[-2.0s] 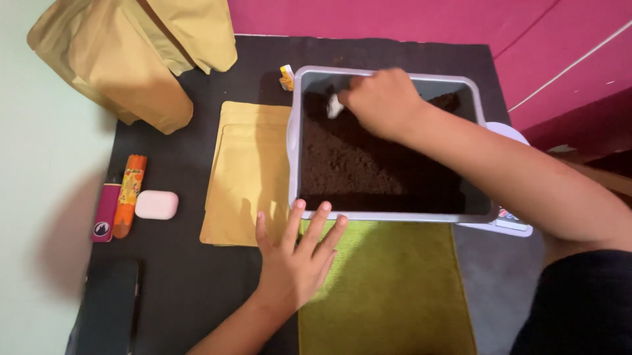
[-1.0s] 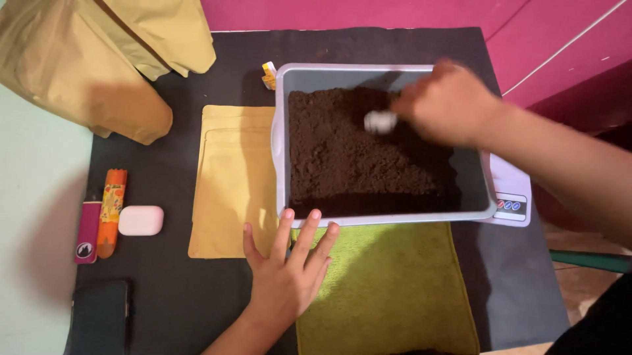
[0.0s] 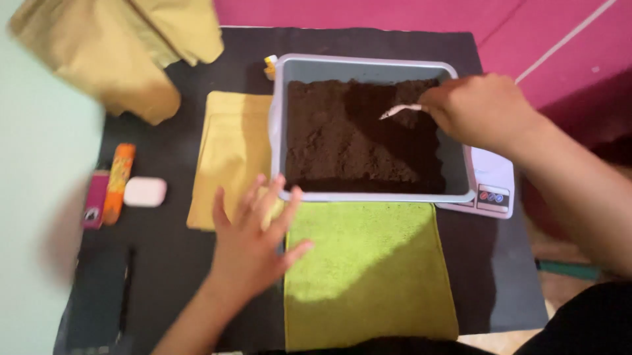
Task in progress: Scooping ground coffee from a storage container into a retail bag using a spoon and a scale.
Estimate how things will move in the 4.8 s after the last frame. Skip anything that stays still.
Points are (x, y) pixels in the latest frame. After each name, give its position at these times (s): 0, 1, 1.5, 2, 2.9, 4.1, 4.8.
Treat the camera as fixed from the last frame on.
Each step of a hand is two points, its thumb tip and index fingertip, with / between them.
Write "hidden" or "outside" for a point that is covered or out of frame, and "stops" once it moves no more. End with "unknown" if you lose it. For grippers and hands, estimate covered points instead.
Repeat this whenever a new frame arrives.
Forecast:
white plastic spoon: (413, 107) (453, 99) stops
kraft paper pouch with foil lining: (231, 162) (220, 150) (435, 148) (403, 135) (327, 103) (357, 67) (392, 52)
left hand: (311, 244)/(298, 194) (248, 162)/(166, 84) (417, 183)/(489, 139) (406, 160)/(464, 148) (386, 132)/(383, 123) (363, 118)/(349, 122) (373, 109)/(378, 101)
right hand: (426, 105)/(436, 108) (492, 163)/(501, 168) (509, 170)/(493, 123) (445, 166)/(450, 143) (423, 120)/(436, 144) (402, 110)/(400, 119) (391, 142)/(411, 139)

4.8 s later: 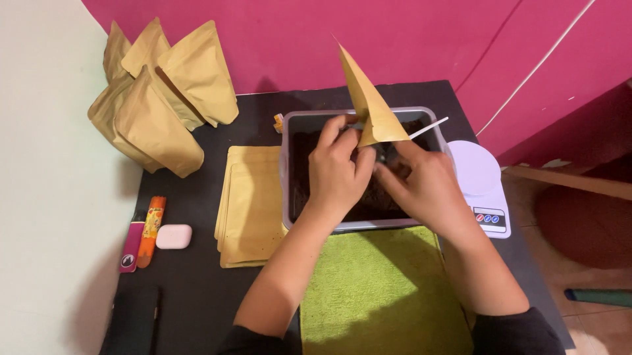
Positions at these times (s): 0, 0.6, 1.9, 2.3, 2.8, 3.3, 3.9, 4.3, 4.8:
kraft paper pouch with foil lining: (368, 104) (325, 89) (325, 116) (335, 135) (346, 136) (398, 180) (432, 164) (430, 162) (397, 148)
left hand: (359, 147)/(363, 140) (391, 157)/(389, 145) (378, 145)/(352, 112) (298, 140)/(289, 92) (312, 143)/(311, 95) (359, 235)/(365, 140) (372, 218)/(345, 193) (364, 197)/(344, 189) (382, 200)/(387, 116)
right hand: (378, 172)/(395, 168) (382, 166)/(377, 143) (368, 168)/(420, 102) (380, 159)/(418, 103) (392, 165)/(417, 120) (447, 181)/(459, 137) (475, 159)/(532, 111) (471, 158)/(521, 114) (424, 160)/(460, 140)

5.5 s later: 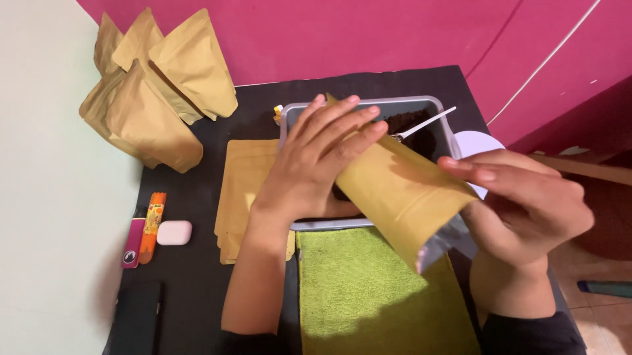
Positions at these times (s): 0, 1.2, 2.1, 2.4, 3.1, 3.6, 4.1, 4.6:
white plastic spoon: (417, 127) (410, 130) (406, 114) (409, 134) (418, 163) (381, 148) (365, 177) (387, 139)
kraft paper pouch with foil lining: (395, 187) (232, 187) (242, 193) (245, 194) (243, 201) (258, 205) (262, 204) (268, 209)
left hand: (336, 153)/(380, 126) (250, 223)/(188, 178) (255, 224)/(196, 192) (253, 223)/(202, 193) (252, 232)/(202, 193) (262, 237)/(220, 194) (251, 245)/(223, 192) (253, 252)/(220, 201)
right hand: (460, 184)/(477, 171) (438, 126)/(434, 126) (437, 119)/(433, 123) (438, 126)/(443, 139) (432, 152)/(449, 162) (406, 143)/(390, 144) (373, 169)/(363, 176) (400, 130)/(387, 133)

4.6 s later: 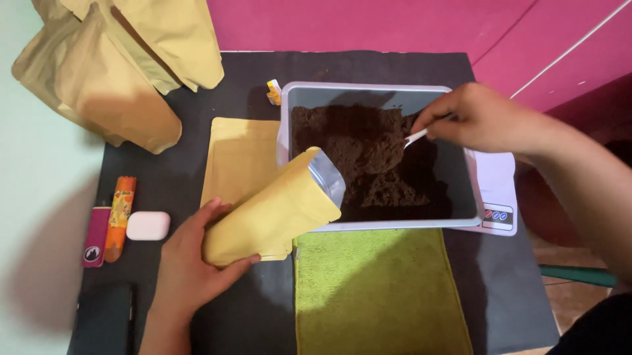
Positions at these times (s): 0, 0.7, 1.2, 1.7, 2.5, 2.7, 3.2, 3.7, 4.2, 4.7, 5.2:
white plastic spoon: (414, 138) (403, 139) (400, 144) (369, 131) (341, 195) (314, 228) (287, 273) (259, 345) (229, 287) (338, 172) (406, 98)
kraft paper pouch with foil lining: (274, 210) (275, 195) (276, 196) (276, 201) (282, 213) (277, 212) (273, 233) (267, 271) (249, 227) (271, 208) (253, 178)
left hand: (255, 260)/(217, 200) (255, 238)/(211, 203) (260, 238)/(215, 199) (265, 251)/(223, 197) (276, 246)/(232, 201) (270, 243)/(231, 192) (274, 249)/(240, 208) (267, 256)/(238, 222) (212, 206)/(261, 198) (285, 241)/(217, 204) (270, 229)/(196, 191)
right hand: (430, 130)/(413, 131) (417, 130)/(402, 134) (412, 138)/(400, 141) (386, 118)/(367, 124) (331, 223)/(295, 197) (309, 232)/(282, 227) (327, 285)/(316, 274) outside (249, 309)/(239, 333) (292, 204)/(278, 213) (478, 61)/(468, 53)

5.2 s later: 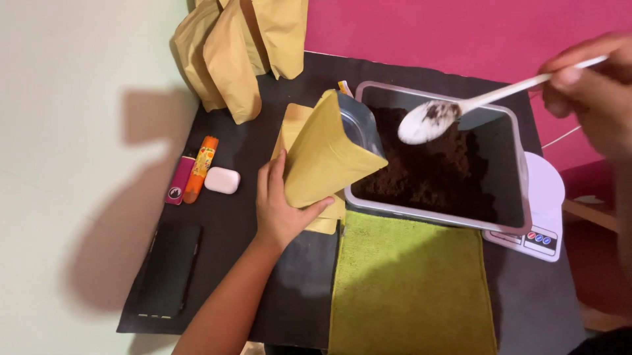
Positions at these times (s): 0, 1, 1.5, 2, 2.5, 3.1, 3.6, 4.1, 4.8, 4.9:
white plastic spoon: (484, 100) (414, 139) (415, 162) (443, 154) (472, 134) (437, 123) hidden hidden (411, 130) (433, 115)
kraft paper pouch with foil lining: (329, 151) (337, 153) (347, 159) (350, 168) stops
left hand: (332, 200)/(282, 152) (329, 197)/(284, 150) (334, 199)/(299, 155) (332, 203)/(303, 162) (339, 207)/(305, 169) (340, 209)/(306, 170) (336, 214)/(306, 169) (337, 212)/(307, 170) (339, 212)/(309, 167) (331, 208)/(305, 164)
right hand: (557, 73)/(549, 66) (432, 138)/(422, 136) (427, 155)/(418, 155) (454, 153)/(447, 150) (489, 130)/(478, 128) (452, 114)/(439, 114) (410, 147)/(399, 155) (424, 149)/(414, 154) (433, 131)/(423, 127) (453, 118)/(449, 109)

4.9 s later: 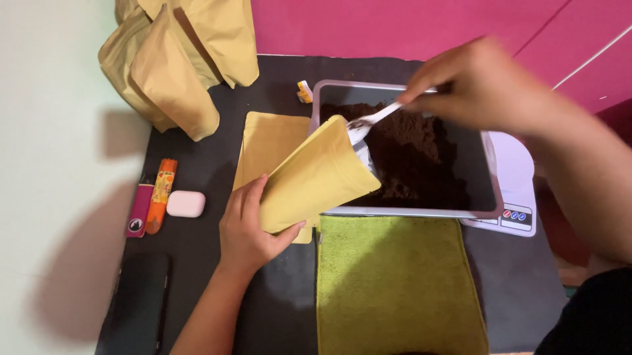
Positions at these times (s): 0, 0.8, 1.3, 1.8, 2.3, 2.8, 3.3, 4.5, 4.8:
white plastic spoon: (385, 111) (405, 98) (365, 128) (372, 156) (421, 136) (406, 126) hidden (441, 115) (421, 152)
kraft paper pouch with foil lining: (316, 177) (274, 179) (297, 179) (304, 176) (311, 179) stops
left hand: (300, 219)/(264, 178) (283, 222)/(240, 176) (288, 217)/(251, 180) (286, 215)/(257, 175) (286, 219)/(259, 179) (291, 222)/(265, 181) (296, 224)/(266, 182) stops
right hand: (406, 112)/(400, 103) (433, 98)/(420, 101) (381, 126)/(366, 125) (387, 151)/(372, 153) (441, 127)/(425, 131) (428, 113)/(409, 121) (366, 165)/(357, 162) (469, 102)/(448, 97) (444, 154)/(437, 152)

